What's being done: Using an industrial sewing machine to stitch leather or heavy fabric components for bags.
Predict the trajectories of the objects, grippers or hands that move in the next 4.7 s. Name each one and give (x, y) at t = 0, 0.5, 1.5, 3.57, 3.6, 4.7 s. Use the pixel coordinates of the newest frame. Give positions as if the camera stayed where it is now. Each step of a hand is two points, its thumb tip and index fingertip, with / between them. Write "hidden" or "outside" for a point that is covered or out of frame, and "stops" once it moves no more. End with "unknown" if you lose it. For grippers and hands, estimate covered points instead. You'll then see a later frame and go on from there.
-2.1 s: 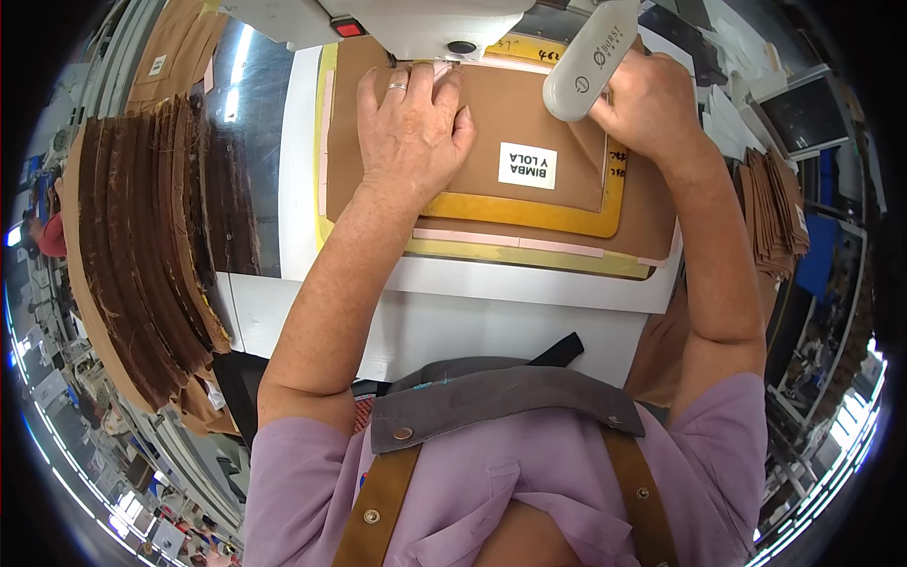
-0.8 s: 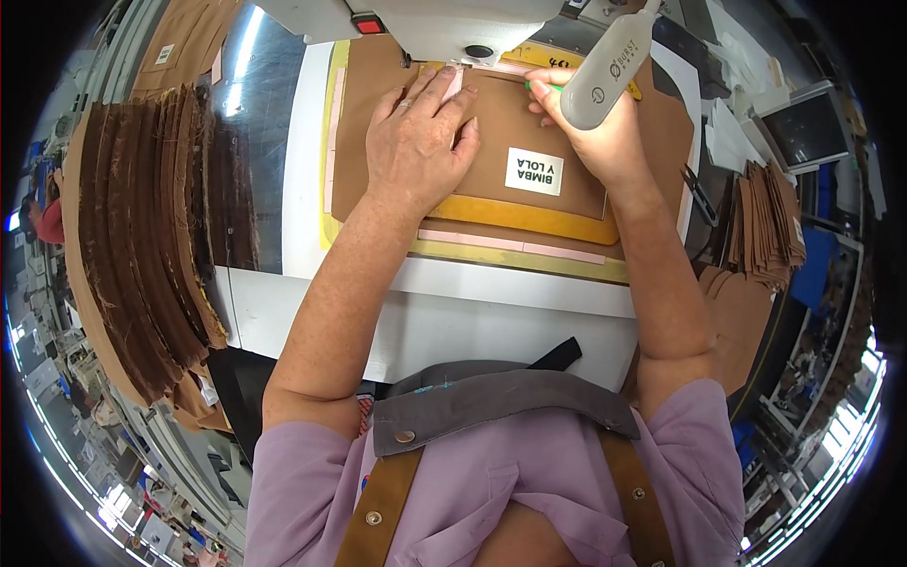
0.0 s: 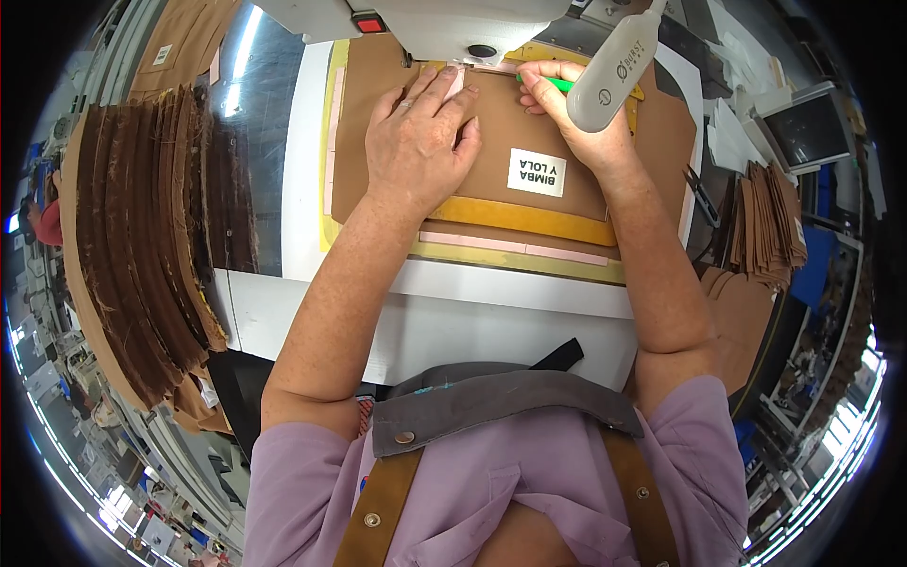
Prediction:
green pen: (556, 84) (556, 82) (553, 77) (568, 86) (573, 85) (730, 132)
brown fabric panel with labelled pocket: (510, 150) (510, 150) (509, 146) (512, 137) (513, 137) (528, 134)
left hand: (468, 120)/(472, 93) (468, 121)/(470, 95) (467, 122)/(473, 89) (465, 125)/(465, 95) (465, 124)/(464, 94) (452, 120)/(452, 82)
right hand: (528, 80)/(521, 71) (527, 76)/(523, 71) (522, 74)/(517, 71) (523, 77)/(509, 70) (527, 77)/(513, 71) (726, 151)/(732, 139)

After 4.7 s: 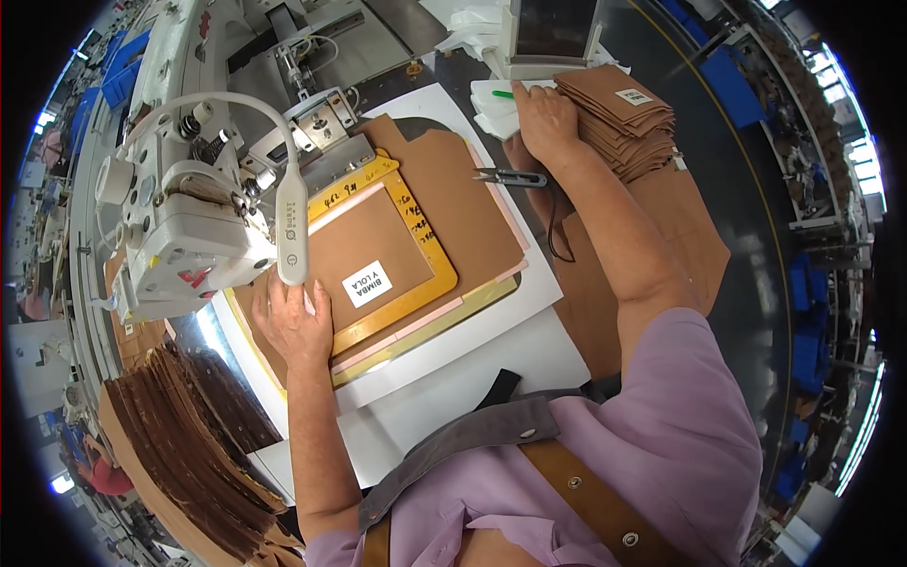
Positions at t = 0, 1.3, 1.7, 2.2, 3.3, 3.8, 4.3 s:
brown fabric panel with labelled pocket: (366, 252) (364, 256) (350, 266) stops
left hand: (313, 284)/(296, 261) (337, 308)/(298, 277) (342, 294)/(305, 267) (345, 290)/(308, 264) (343, 286)/(308, 261) (343, 284)/(305, 259) (343, 278)/(322, 253)
right hand: (523, 109)/(520, 95) (554, 40)/(587, 20) (574, 28)/(605, 12) (576, 27)/(606, 13) (327, 246)/(307, 237) (330, 249)/(305, 238) (339, 246)/(315, 238)

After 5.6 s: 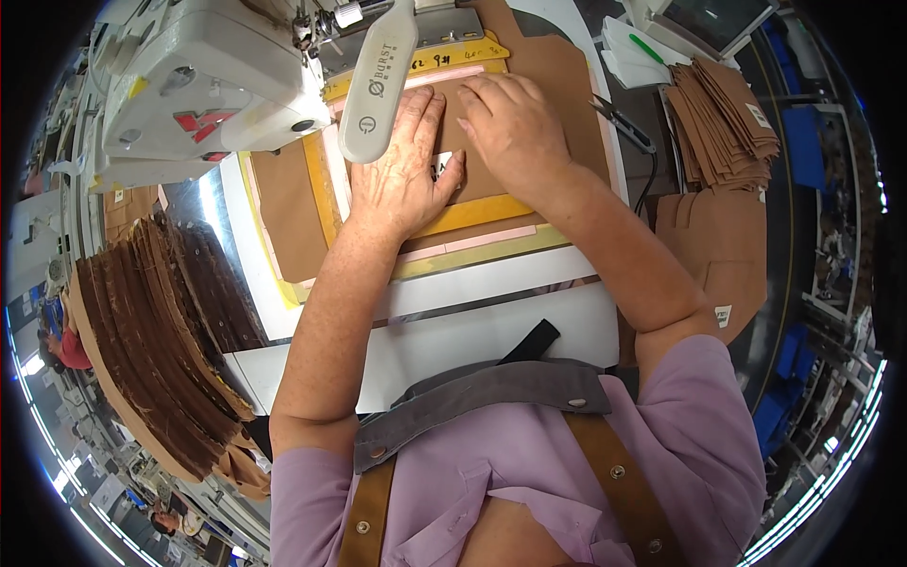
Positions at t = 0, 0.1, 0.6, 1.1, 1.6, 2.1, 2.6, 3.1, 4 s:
brown fabric panel with labelled pocket: (422, 147) (426, 145) (420, 151) (410, 157) (409, 157) (409, 157) (409, 157) (409, 161) (399, 162)
left hand: (456, 155)/(440, 98) (455, 155)/(442, 97) (431, 159)/(400, 112) (401, 165)/(367, 133) (400, 168)/(369, 132) (395, 170)/(374, 123) (395, 170)/(376, 127) (400, 179)/(373, 147) (390, 181)/(361, 139)
right hand: (466, 120)/(462, 95) (464, 126)/(457, 91) (441, 132)/(434, 88) (409, 139)/(412, 106) unknown

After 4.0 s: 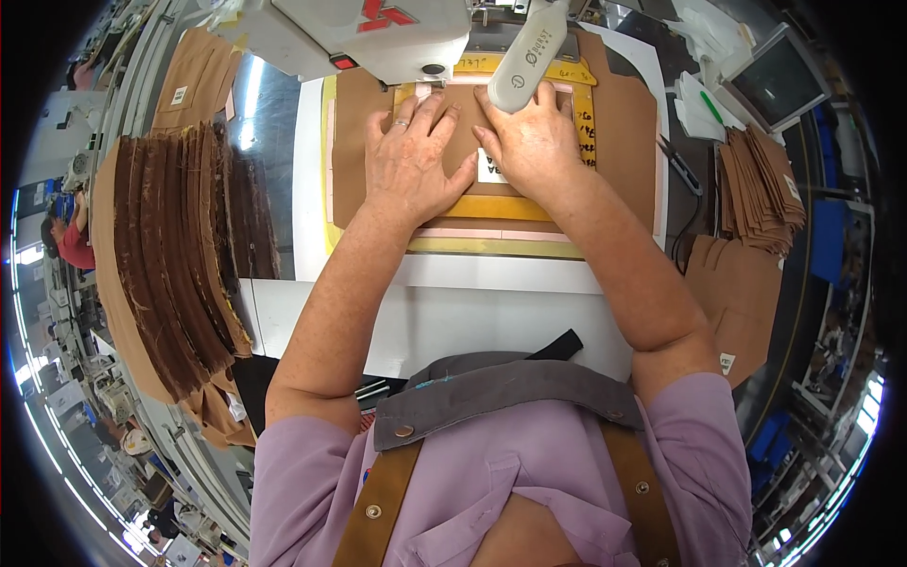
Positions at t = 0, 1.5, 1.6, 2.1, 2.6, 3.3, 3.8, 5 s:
brown fabric panel with labelled pocket: (480, 142) (410, 144) (404, 145) (395, 145) (387, 148) (391, 149) (392, 149) (385, 146)
left hand: (469, 156)/(453, 110) (382, 145)/(353, 104) (378, 145)/(349, 102) (381, 129)/(371, 99) (428, 123)/(439, 103) (436, 129)/(441, 104) (436, 131)/(443, 105) (440, 131)/(447, 95)
right hand: (480, 132)/(482, 96) (452, 140)/(465, 99) (448, 138)/(458, 98) (437, 142)/(440, 105) (461, 143)/(459, 116) (483, 86)/(514, 79) (496, 81)/(513, 87) (453, 211)/(446, 192)

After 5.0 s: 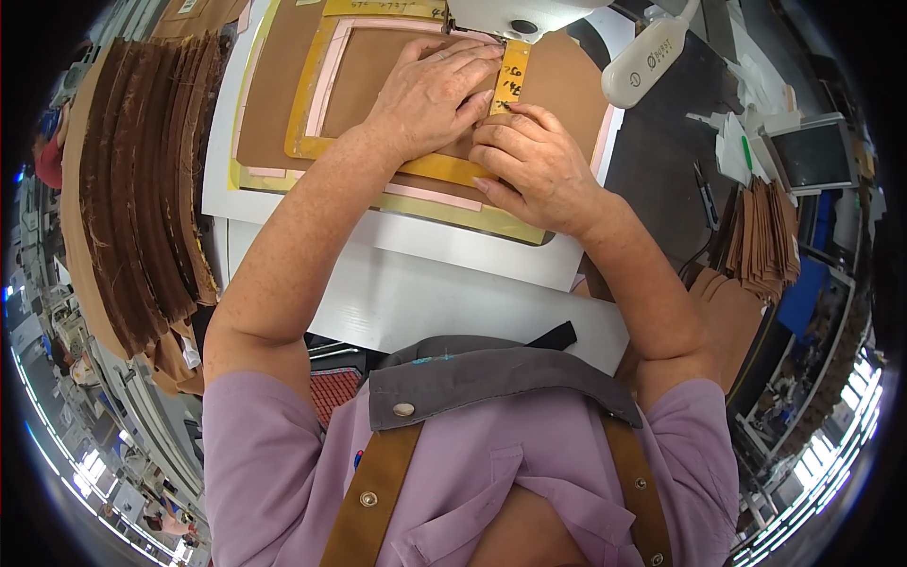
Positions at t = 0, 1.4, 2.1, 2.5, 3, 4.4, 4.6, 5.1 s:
brown fabric panel with labelled pocket: (419, 94) (414, 95) (411, 95) (413, 86) (421, 56) (433, 24) (436, 16) (505, 22)
left hand: (483, 94)/(501, 59) (467, 113)/(491, 76) (464, 113)/(489, 77) (470, 106)/(494, 67) (480, 83)/(491, 68) (436, 126)/(438, 79) (387, 239)/(366, 185) (364, 253)/(337, 204)
right hand: (480, 182)/(479, 161) (472, 186)/(478, 163) (471, 183)/(479, 166) (475, 170)/(483, 155) (483, 139)/(486, 115) (504, 84)/(516, 63) (518, 90)/(535, 57) (591, 98)/(619, 71)

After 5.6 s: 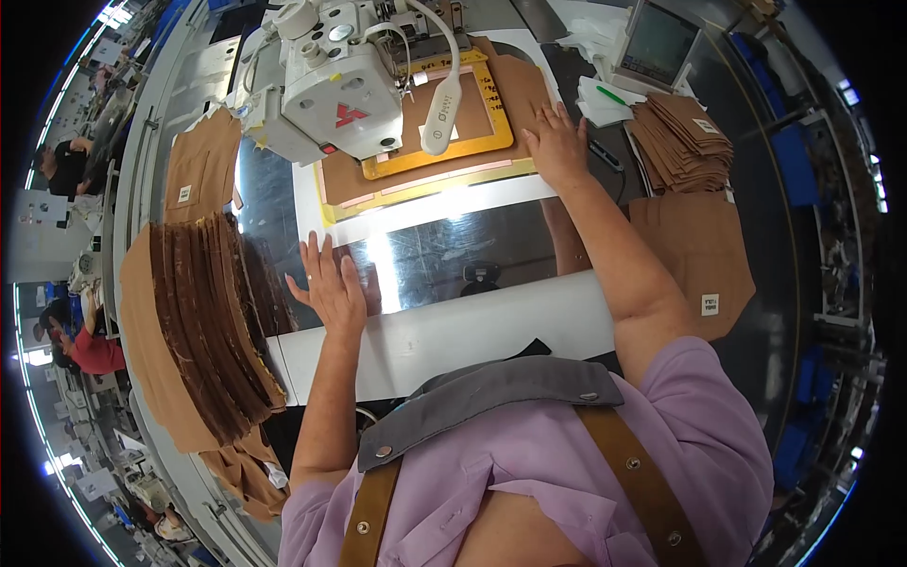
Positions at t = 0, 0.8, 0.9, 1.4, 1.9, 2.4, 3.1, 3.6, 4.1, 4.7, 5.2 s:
brown fabric panel with labelled pocket: (432, 120) (445, 162) (473, 188) (476, 240) (683, 251) (672, 262) (682, 268) stops
left hand: (349, 260)/(329, 236) (361, 210)/(359, 221) (389, 250)/(387, 260) (447, 344)/(435, 349) (593, 333)/(573, 333) (584, 326)/(570, 320) (455, 356)/(448, 357) (473, 347)/(464, 347) (457, 341)/(450, 340) (379, 305)/(377, 305) (389, 270)/(384, 275)
right hand: (528, 132)/(543, 111) (548, 159)/(551, 159) (586, 197)/(588, 194) (572, 218)/(582, 212) (768, 255)/(774, 254) (730, 289)/(741, 280) (851, 260)/(849, 216) (846, 307)/(846, 254) unknown

